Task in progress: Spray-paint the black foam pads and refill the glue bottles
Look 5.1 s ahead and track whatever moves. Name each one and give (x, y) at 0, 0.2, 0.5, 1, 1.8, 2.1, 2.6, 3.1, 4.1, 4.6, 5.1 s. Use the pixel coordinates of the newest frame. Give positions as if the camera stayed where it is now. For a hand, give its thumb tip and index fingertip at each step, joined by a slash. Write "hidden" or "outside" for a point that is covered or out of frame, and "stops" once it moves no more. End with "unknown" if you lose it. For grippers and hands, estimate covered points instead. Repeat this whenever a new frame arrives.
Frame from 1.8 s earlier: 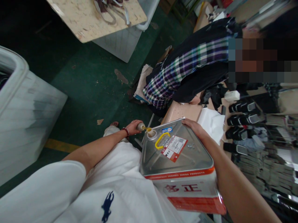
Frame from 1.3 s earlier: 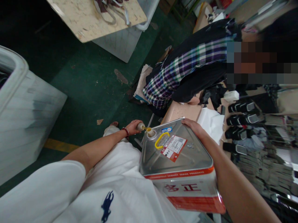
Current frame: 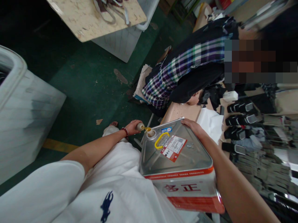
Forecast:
large silver and red metal glue can: (179, 165) (180, 165) (180, 165) (180, 165) (182, 167) (184, 169) (188, 171) (189, 171) (187, 168) stops
left hand: (140, 133)/(143, 123) (140, 133)/(143, 123) (140, 133)/(143, 123) (141, 132)/(143, 123) (142, 133)/(145, 124) (143, 133)/(146, 124) (145, 134)/(148, 124) (146, 135)/(149, 124) unknown
right hand: (183, 126)/(179, 125) (183, 126)/(179, 126) (182, 126)/(180, 126) (183, 123)/(182, 127) (186, 125)/(184, 127) (188, 124)/(186, 127) (192, 126)/(189, 128) (193, 127)/(191, 130) (187, 127)/(185, 128) (186, 125)/(182, 126) (186, 125)/(182, 127)

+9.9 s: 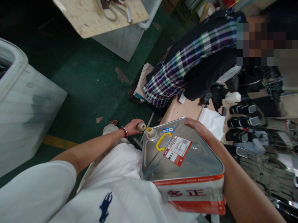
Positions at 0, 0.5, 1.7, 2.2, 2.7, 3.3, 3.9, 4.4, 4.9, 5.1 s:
large silver and red metal glue can: (183, 167) (183, 166) (183, 165) (183, 166) (186, 169) (191, 173) (193, 175) (189, 171) (186, 168) (185, 166)

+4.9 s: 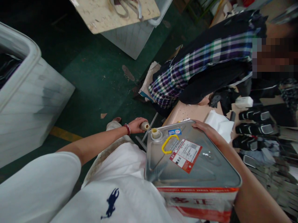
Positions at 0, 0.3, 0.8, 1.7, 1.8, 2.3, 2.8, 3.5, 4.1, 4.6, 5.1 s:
large silver and red metal glue can: (191, 171) (189, 169) (188, 167) (187, 166) (187, 165) (188, 166) stops

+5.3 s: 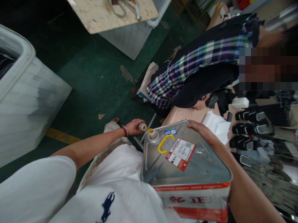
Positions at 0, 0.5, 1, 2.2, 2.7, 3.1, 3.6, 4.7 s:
large silver and red metal glue can: (185, 170) (185, 170) (185, 169) (191, 178) (198, 184) (200, 183) (200, 180) (206, 187)
small plastic glue bottle: (142, 127) (142, 127) (141, 127) (146, 128) (152, 128) (154, 126) (156, 127) (161, 125)
left hand: (141, 134)/(145, 124) (141, 133)/(145, 124) (141, 133)/(145, 123) (145, 135)/(150, 125) (150, 135)/(156, 126) (150, 131)/(160, 126) (150, 131)/(161, 128) (158, 130)/(165, 123)
right hand: (189, 128)/(186, 127) (188, 127)/(184, 126) (188, 128)/(186, 127) (198, 129)/(191, 128) (206, 134)/(197, 129) (209, 134)/(199, 129) (208, 132)/(199, 128) (220, 139)/(209, 134)

